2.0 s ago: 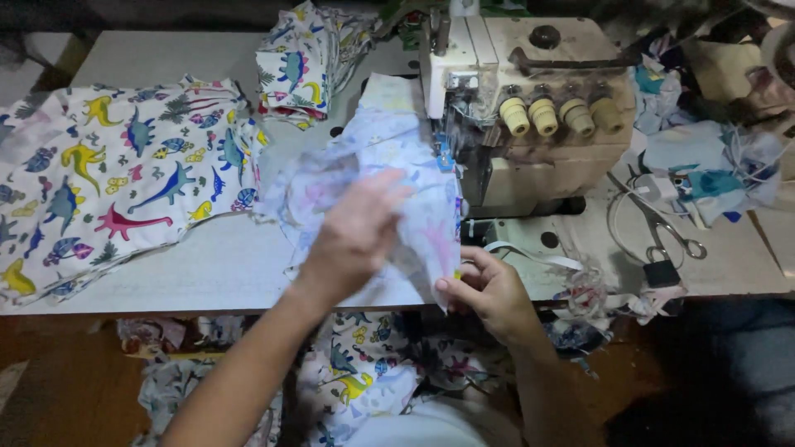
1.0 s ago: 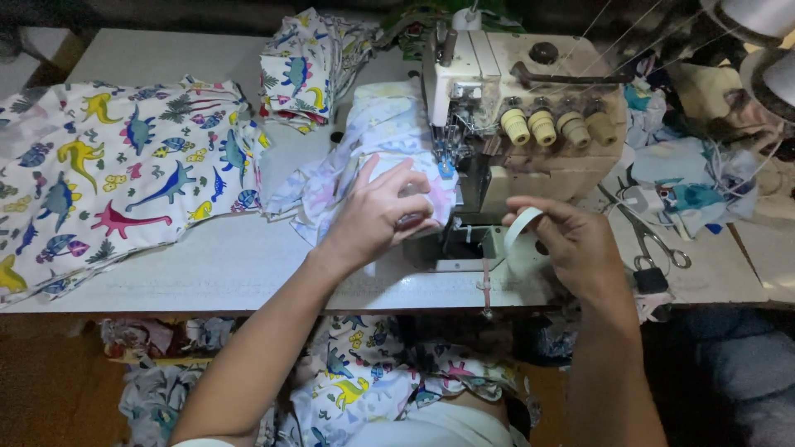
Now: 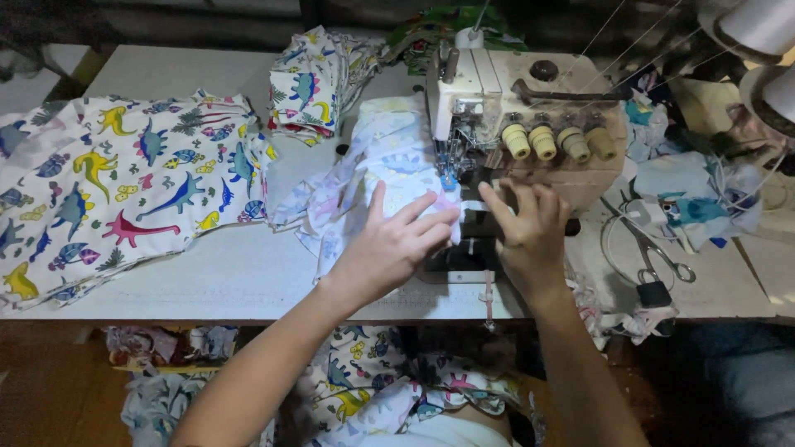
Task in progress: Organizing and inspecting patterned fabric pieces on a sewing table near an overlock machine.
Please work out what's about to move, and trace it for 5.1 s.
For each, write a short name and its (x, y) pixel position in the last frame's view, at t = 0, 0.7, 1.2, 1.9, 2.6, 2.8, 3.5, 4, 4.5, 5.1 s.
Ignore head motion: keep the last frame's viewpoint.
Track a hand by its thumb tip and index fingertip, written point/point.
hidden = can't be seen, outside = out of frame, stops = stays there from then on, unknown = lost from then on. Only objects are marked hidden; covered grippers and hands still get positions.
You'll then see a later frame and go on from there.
inside-out dinosaur-print garment: (370, 178) (373, 169) (345, 188) (402, 354) outside outside outside (328, 379) (432, 296) (412, 261)
white label ribbon: (475, 206) (486, 199) (548, 284) stops
left hand: (449, 242)/(446, 236) (438, 204)/(440, 200) (392, 197)/(383, 196) (258, 357)/(266, 371) (266, 430)/(277, 418) (274, 418)/(278, 402) (267, 413)/(269, 401) (317, 270)/(322, 234) (458, 245)/(436, 210) (429, 197)/(430, 160)
right hand: (494, 215)/(482, 187) (458, 211)/(458, 237) (460, 209)/(453, 239) (539, 278)/(526, 278) (412, 431)/(394, 427) outside/(346, 444) (323, 439)/(314, 421) (373, 350)/(379, 354) (447, 285)/(459, 306) (465, 258)/(456, 268)

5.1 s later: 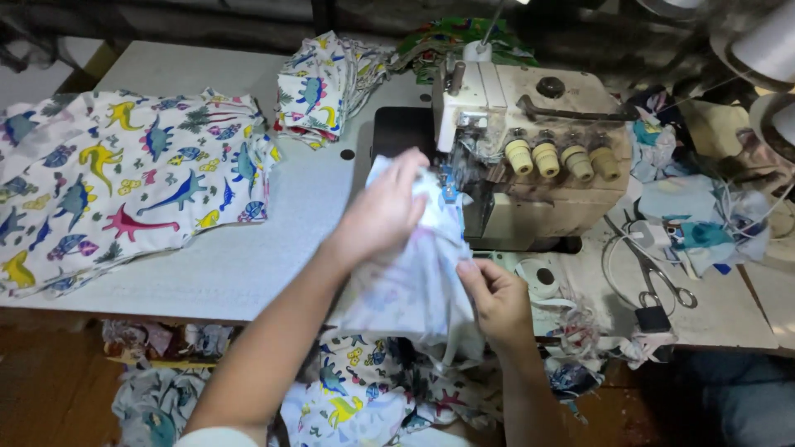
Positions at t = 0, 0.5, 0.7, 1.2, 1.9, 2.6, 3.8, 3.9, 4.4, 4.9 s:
inside-out dinosaur-print garment: (407, 263) (425, 275) (394, 241) (386, 246) (383, 235) (396, 232) (376, 282) (406, 326) (366, 391) (346, 380)
left hand: (428, 200)/(431, 162) (366, 307)/(344, 319) (298, 272)/(304, 258) (321, 271)/(317, 255) (432, 306)/(418, 301) (428, 226)/(425, 189) (444, 299)/(447, 289) (449, 302)/(466, 288) outside (436, 392)/(426, 370)
right hand: (461, 263)/(451, 272) (464, 273)/(473, 261) (446, 293)/(450, 287) (434, 265)/(438, 266) (450, 273)/(447, 267) (439, 282)/(447, 288) (480, 231)/(467, 238) (521, 239)/(508, 253) (504, 381)/(490, 372) (517, 396)/(516, 400)

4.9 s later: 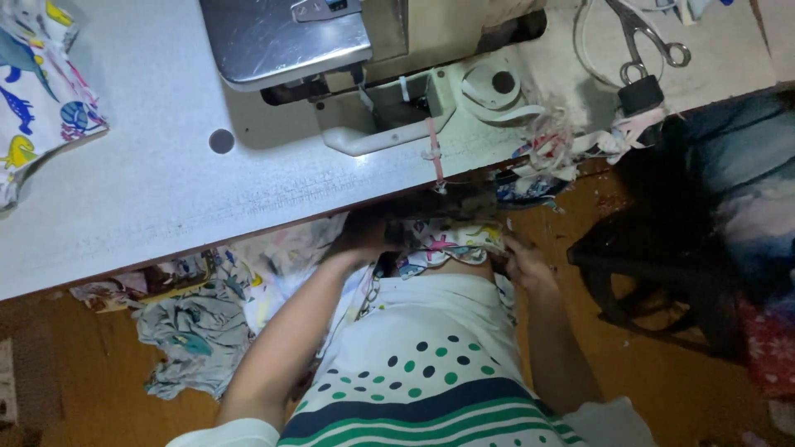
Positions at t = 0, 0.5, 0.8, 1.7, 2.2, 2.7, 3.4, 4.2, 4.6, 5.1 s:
inside-out dinosaur-print garment: (298, 267) (298, 267) (298, 267) (298, 267) (298, 267) (298, 267) (298, 267) (298, 267) (308, 291) (288, 326)
narrow dinosaur-print fabric band: (457, 236) (465, 236) (476, 235) (458, 230) (406, 239) (384, 244) (306, 26) (464, 100) (394, 147) (241, 283)
left hand: (411, 248)/(398, 228) (397, 243)/(394, 227) (392, 238)/(390, 221) (361, 242)/(356, 226) (367, 247)/(361, 235) (359, 220)/(377, 200) outside (382, 286)/(388, 270) (250, 277)/(253, 267) (205, 277)/(220, 270)
right hand: (495, 223)/(497, 224) (519, 232)/(524, 239) (545, 231)/(555, 232) (572, 198)/(554, 199) (460, 206)/(455, 207) (388, 259)/(382, 214) (358, 5)/outside (479, 16)/(466, 25) (409, 140)/(401, 126) (292, 283)/(257, 290)

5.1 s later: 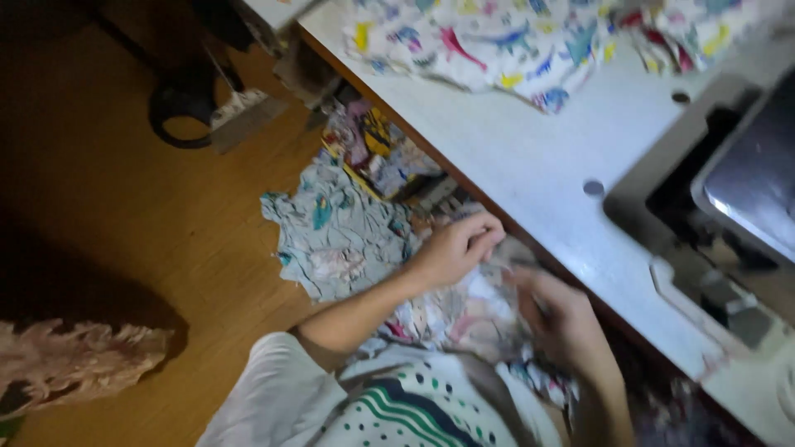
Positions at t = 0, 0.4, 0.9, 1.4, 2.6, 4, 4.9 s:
inside-out dinosaur-print garment: (466, 304) (485, 297) (465, 308) (458, 312) (705, 202) (717, 214) (666, 221)
narrow dinosaur-print fabric band: (512, 261) (525, 272) (507, 262) (507, 284) (794, 276) outside (788, 254)
left hand: (489, 230)/(495, 235) (494, 246)/(483, 242) (505, 254)/(507, 240) (479, 274)/(493, 262) (781, 251)/(794, 250) (731, 315)/(706, 304) outside/(788, 202)
right hand: (534, 299)/(516, 275) (549, 315)/(538, 291) (498, 277)/(499, 265) (525, 339)/(536, 331) (791, 348)/outside (747, 401)/(755, 412) (790, 276)/outside

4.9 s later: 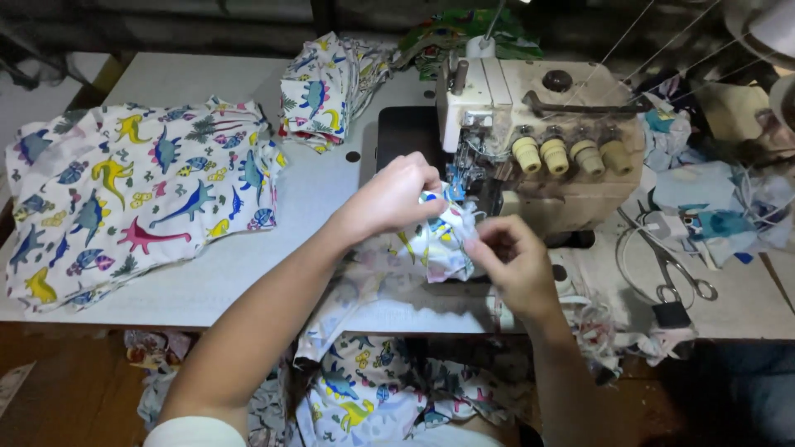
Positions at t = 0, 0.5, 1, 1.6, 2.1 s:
inside-out dinosaur-print garment: (391, 255) (389, 244) (363, 257) (375, 265) (378, 271)
narrow dinosaur-print fabric band: (453, 230) (448, 220) (422, 224) (442, 217) (450, 230)
left hand: (443, 200)/(432, 198) (434, 176)/(431, 168) (406, 215)/(401, 215) (431, 227)/(441, 208) (439, 227)/(445, 198)
right hand: (461, 245)/(466, 232) (463, 220)/(475, 206) (431, 250)/(430, 243) (468, 236)/(473, 216) (471, 244)/(474, 244)

